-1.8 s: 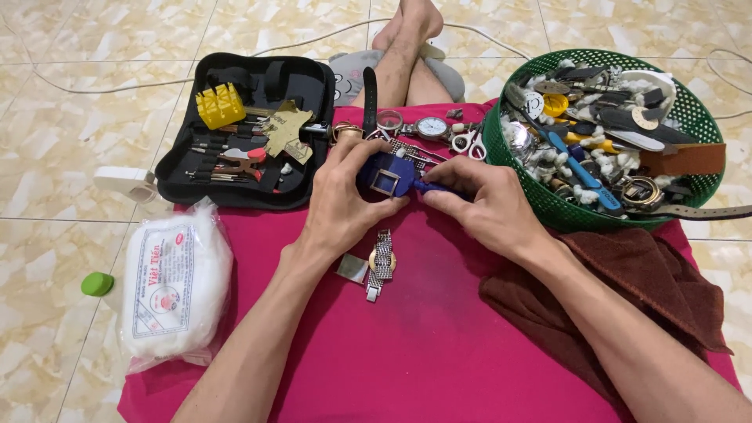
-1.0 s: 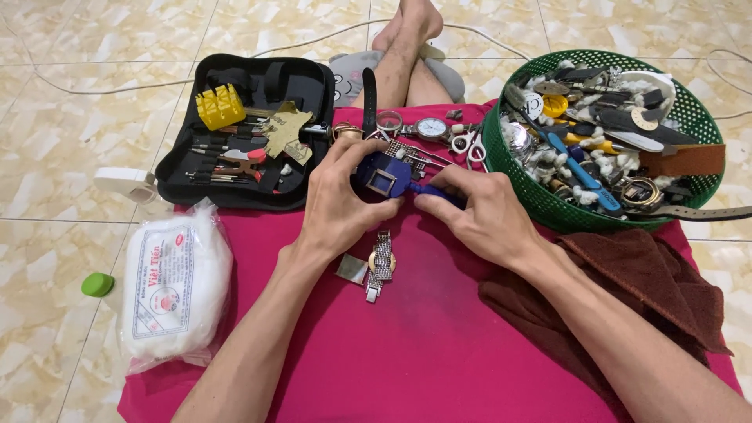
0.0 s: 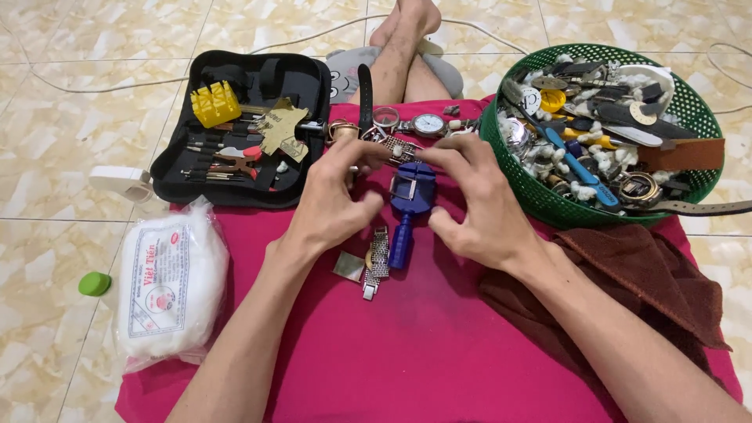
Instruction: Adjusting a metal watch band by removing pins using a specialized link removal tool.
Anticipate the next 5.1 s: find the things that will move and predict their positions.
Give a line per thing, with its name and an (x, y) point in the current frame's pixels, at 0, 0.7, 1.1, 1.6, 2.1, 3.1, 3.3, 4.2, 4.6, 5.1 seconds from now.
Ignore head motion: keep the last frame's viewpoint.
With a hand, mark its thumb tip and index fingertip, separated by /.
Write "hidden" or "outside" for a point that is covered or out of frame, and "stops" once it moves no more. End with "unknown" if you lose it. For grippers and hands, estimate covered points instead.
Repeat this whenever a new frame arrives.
blue watch tool with clamped square watch case: (412, 192) (428, 185) (422, 179) (425, 177) (381, 178) (357, 173) (351, 173) (383, 183) (397, 191) (403, 196)
gold watch with silver metal band: (377, 260) (377, 260) (377, 260) (377, 260) (377, 260) (379, 228) (362, 232) (331, 235) (313, 237) (313, 237)
left hand: (370, 197)/(392, 154) (355, 145)/(378, 155) (409, 213)/(407, 173) (399, 201)/(389, 148) (370, 140)/(347, 123) (348, 136)/(325, 107) (341, 132)/(319, 106) (373, 141)/(343, 97) (392, 146)/(368, 106) (411, 150)/(401, 108)
right hand: (440, 212)/(418, 157) (412, 206)/(429, 156) (410, 198)/(434, 151) (404, 197)/(445, 156) (417, 202)/(417, 187) (384, 220)/(390, 209) (366, 235)/(369, 206) (428, 202)/(417, 192) (449, 180)/(439, 176) (443, 180)/(433, 173)

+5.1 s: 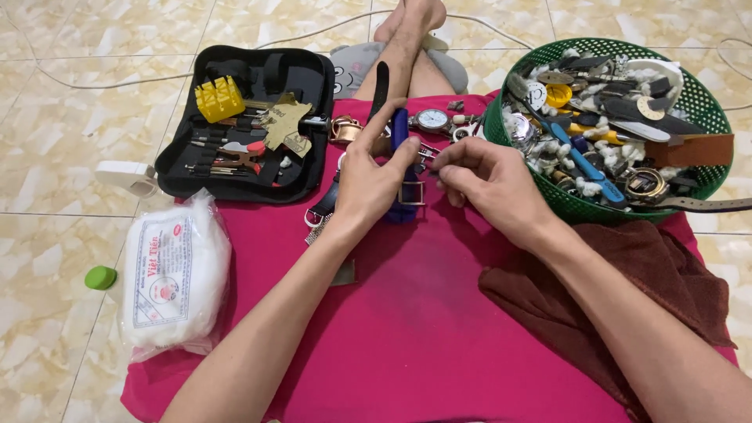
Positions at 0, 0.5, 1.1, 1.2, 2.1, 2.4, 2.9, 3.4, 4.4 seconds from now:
left hand: (415, 144)/(404, 102) (393, 125)/(403, 106) (401, 130)/(400, 104) (400, 131)/(400, 103) (391, 130)/(399, 112) (389, 129)/(399, 110) (396, 133)/(408, 115) (390, 133)/(403, 116) (396, 135)/(407, 117)
right hand: (447, 174)/(436, 167) (428, 182)/(421, 172) (432, 183)/(424, 176) (430, 184)/(424, 178) (426, 180)/(426, 167) (426, 185)/(425, 173) (420, 179)/(430, 169) (431, 185)/(422, 179) (427, 194)/(430, 178)

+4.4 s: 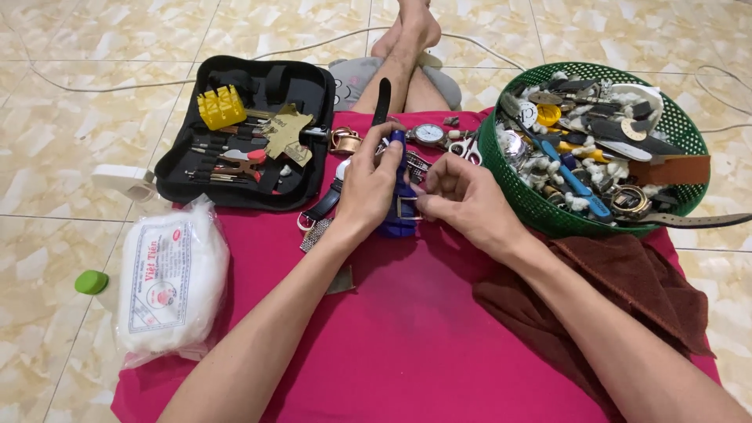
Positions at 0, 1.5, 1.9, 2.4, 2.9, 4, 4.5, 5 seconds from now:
right hand: (424, 204)/(428, 189) (426, 214)/(427, 199) (426, 198)/(431, 186) (434, 185)/(430, 174) (433, 194)/(424, 188) (427, 197)/(421, 189) stops

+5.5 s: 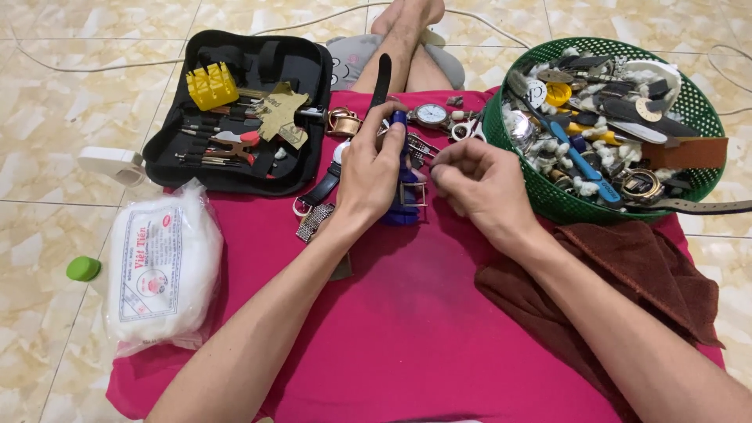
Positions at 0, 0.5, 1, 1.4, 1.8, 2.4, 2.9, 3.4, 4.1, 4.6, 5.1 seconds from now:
right hand: (440, 175)/(434, 164) (428, 178)/(421, 167) (438, 176)/(430, 170) (434, 185)/(429, 174) (429, 180)/(426, 170) (428, 185)/(423, 175) (431, 190)/(425, 178) (429, 183)/(424, 171) (429, 185)/(423, 173) stops

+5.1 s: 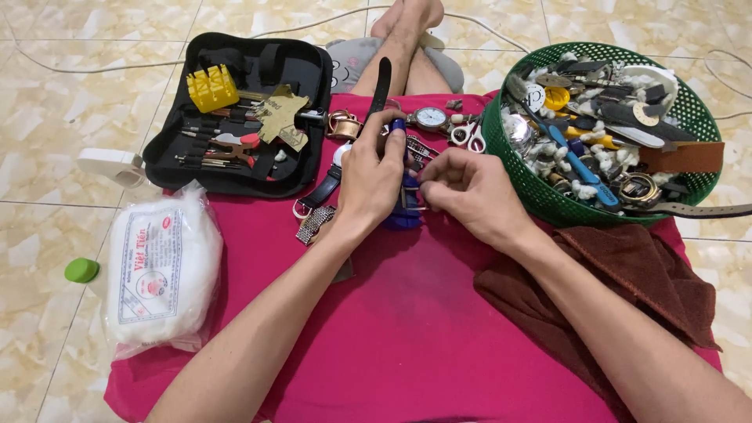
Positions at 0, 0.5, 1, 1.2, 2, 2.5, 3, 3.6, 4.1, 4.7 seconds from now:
left hand: (395, 136)/(407, 119) (394, 136)/(406, 120) (398, 136)/(408, 119) (397, 137)/(409, 120) (380, 128)/(383, 111) (381, 130)/(388, 112) stops

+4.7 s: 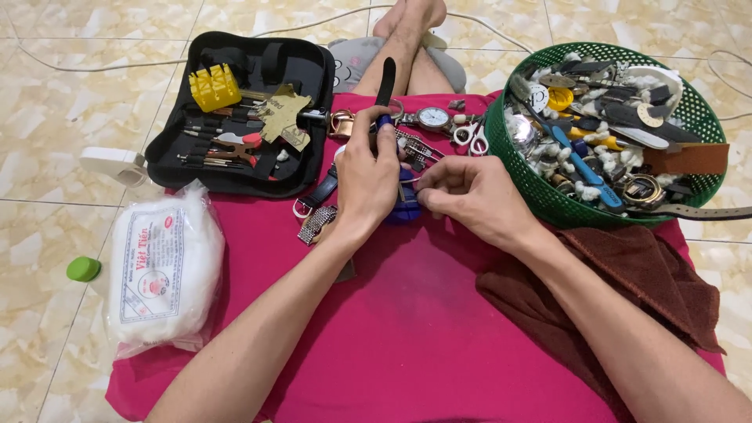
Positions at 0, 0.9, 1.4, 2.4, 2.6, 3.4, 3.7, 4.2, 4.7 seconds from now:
left hand: (386, 130)/(393, 114) (389, 130)/(394, 112) (387, 129)/(393, 113) (389, 131)/(396, 114) (390, 131)/(397, 116) (397, 133)/(408, 118) stops

